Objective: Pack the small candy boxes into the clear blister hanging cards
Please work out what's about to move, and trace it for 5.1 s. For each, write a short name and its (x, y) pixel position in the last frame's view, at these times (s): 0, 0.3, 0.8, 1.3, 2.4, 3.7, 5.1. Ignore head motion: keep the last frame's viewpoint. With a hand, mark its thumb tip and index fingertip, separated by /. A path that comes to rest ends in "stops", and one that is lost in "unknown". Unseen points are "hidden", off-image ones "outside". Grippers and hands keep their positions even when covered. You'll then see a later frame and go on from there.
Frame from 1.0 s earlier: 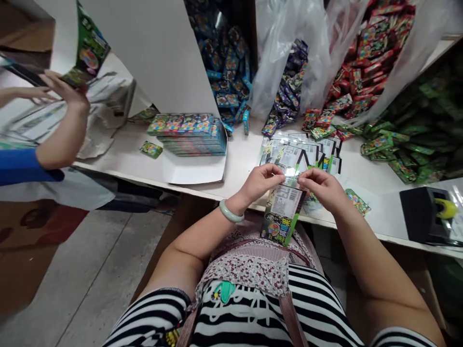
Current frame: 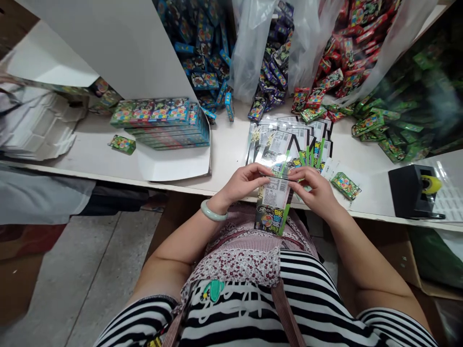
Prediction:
clear blister card with black and green print: (273, 204) (276, 201) (277, 199) (282, 204) (280, 199) (280, 164) (281, 161)
green candy box: (367, 125) (367, 125) (367, 125) (367, 125) (367, 125) (346, 148) (346, 150)
left hand: (272, 180)/(270, 176) (275, 177)/(271, 174) (277, 173)/(272, 171) (286, 178)/(282, 176) (285, 178)/(286, 170) (270, 178)/(279, 150) (274, 178)/(278, 146)
right hand: (287, 184)/(286, 184) (308, 177)/(303, 169) (337, 165)/(338, 166) (292, 175)/(299, 178) (287, 170)/(287, 170) (338, 156)/(347, 136) (338, 158)/(347, 141)

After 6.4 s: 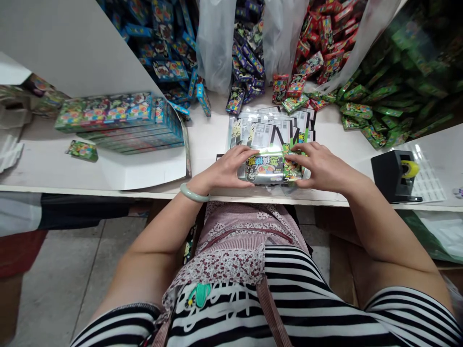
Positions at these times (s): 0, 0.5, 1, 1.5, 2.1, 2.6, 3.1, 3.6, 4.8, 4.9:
clear blister card with black and green print: (263, 168) (265, 170) (266, 165) (256, 155) (242, 148) (239, 147) (245, 149) (258, 165) (233, 152) (232, 151)
red candy box: (296, 86) (296, 86) (296, 86) (296, 86) (301, 84) (289, 135) (294, 135) (289, 162) hidden hidden
left hand: (253, 186)/(261, 153) (255, 187)/(263, 152) (258, 184)/(260, 147) (251, 178)/(249, 137) (243, 170)/(235, 131) (240, 170)/(230, 132) (246, 170)/(239, 136) (250, 185)/(252, 147) (236, 181)/(223, 136) (234, 181)/(221, 136)
right hand: (294, 178)/(283, 159) (287, 184)/(281, 160) (280, 179)/(278, 164) (287, 135)/(278, 140) (301, 76)/(307, 69) (292, 145)/(291, 139) (286, 146)/(293, 125) (293, 172)/(276, 150) (233, 101)/(242, 87) (237, 100)/(243, 88)

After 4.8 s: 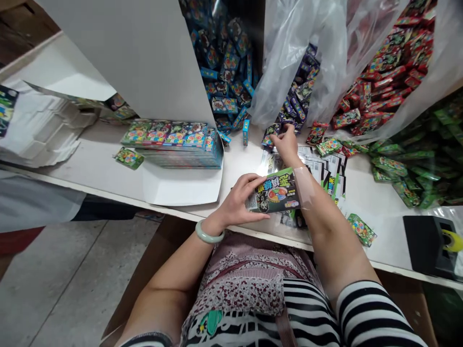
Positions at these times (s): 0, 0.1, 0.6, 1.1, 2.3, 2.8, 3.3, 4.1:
clear blister card with black and green print: (275, 192) (274, 191) (276, 188) (282, 197) (290, 203) (277, 207) (265, 199) (278, 196)
purple candy box: (271, 137) (275, 137) (316, 180) (339, 194) hidden hidden hidden hidden
blue candy box: (246, 131) (246, 131) (246, 131) (246, 131) (246, 131) (246, 129) (278, 154) (311, 189)
left hand: (270, 220)/(269, 177) (268, 220)/(268, 176) (270, 213)/(269, 176) (275, 219)/(280, 183) (279, 225)/(285, 188) (271, 240)/(270, 189) (261, 229)/(258, 184) (273, 218)/(275, 185)
right hand: (271, 136)/(281, 125) (276, 136)/(283, 126) (315, 179)/(307, 174) (322, 208)/(328, 180) (315, 215)/(307, 193) (247, 144)/(253, 126) (282, 147)/(283, 147) (310, 197)/(317, 176)

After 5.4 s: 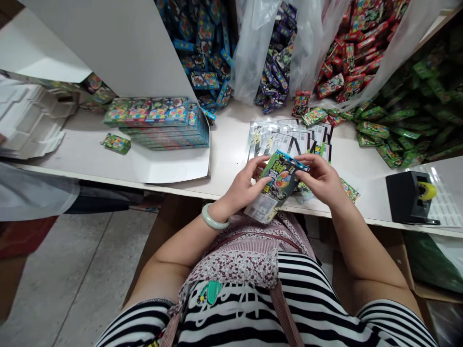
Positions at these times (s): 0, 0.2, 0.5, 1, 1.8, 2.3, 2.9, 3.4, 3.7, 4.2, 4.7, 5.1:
clear blister card with black and green print: (275, 187) (277, 204) (274, 212) (270, 210) (272, 213) (270, 213) (272, 212) (274, 207) (273, 206) (277, 208) (273, 208) (273, 207)
blue candy box: (292, 162) (288, 178) hidden hidden hidden hidden hidden hidden hidden hidden hidden hidden
left hand: (274, 183)/(272, 159) (276, 192)/(273, 170) (272, 202)/(272, 178) (266, 197)/(264, 176) (272, 185)/(267, 184) (269, 186)/(265, 189) (271, 191)/(271, 183) (268, 182)/(266, 178) (267, 182)/(264, 177) (276, 185)/(272, 180) (273, 180)/(272, 181) (279, 182)/(271, 178)
right hand: (294, 173)/(293, 161) (294, 184)/(290, 176) (288, 194)/(283, 190) (289, 190)/(294, 180) (285, 187)/(289, 185) (282, 188)/(286, 192) (285, 191)/(284, 192) (336, 166)/(333, 165) (330, 167)/(329, 166) (325, 173)/(328, 176) (274, 177)/(281, 179) (273, 176)/(283, 176)

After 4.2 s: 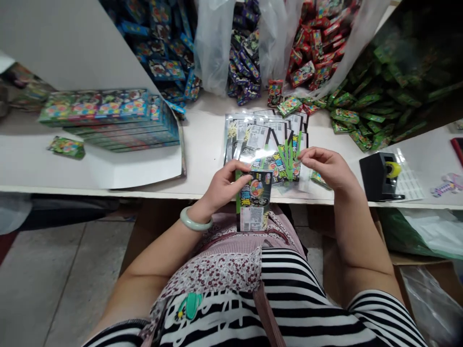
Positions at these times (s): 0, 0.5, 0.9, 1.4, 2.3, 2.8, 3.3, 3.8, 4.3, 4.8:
clear blister card with black and green print: (254, 200) (244, 201) (245, 200) (240, 198) (103, 99) (108, 97) (107, 98) (94, 97) stops
clear blister card with black and green print: hidden hidden hidden hidden hidden hidden hidden (264, 157) (256, 157) (251, 162)
left hand: (252, 177)/(248, 173) (248, 172)/(248, 174) (255, 174)/(247, 171) (231, 198)/(239, 188) (93, 108)/(80, 94) (99, 109)/(73, 93) (130, 121)/(104, 92) (182, 144)/(170, 94) (44, 92)/(16, 31) unknown
right hand: (298, 161)/(303, 163) (248, 169)/(257, 171) (249, 168)/(259, 168) (256, 171)/(259, 169) (258, 168)/(260, 169) (259, 171)/(261, 172) (258, 163)/(259, 162) (250, 153)/(252, 129) (252, 152)/(255, 132) (258, 135)/(260, 134)

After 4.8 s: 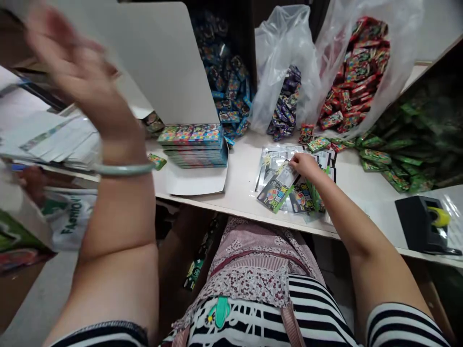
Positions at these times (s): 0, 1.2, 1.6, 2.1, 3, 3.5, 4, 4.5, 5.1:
clear blister card with black and green print: (280, 187) (291, 184) (281, 179) (291, 180) (282, 223) stops
left hand: (149, 73)/(143, 41) (276, 189)/(282, 174) (272, 176)/(275, 166) (276, 201)/(277, 198) (278, 204)/(280, 192) (274, 193)/(272, 195) (282, 197)/(278, 195) (279, 202)/(279, 200) (277, 201)/(276, 202)
right hand: (289, 164)/(291, 164) (298, 176)/(296, 182) (291, 189)/(297, 167) (297, 182)/(302, 187) (296, 205)/(291, 197) (297, 198)/(294, 198) (295, 201)/(299, 200) (294, 200)/(296, 200) (294, 205)/(293, 204)

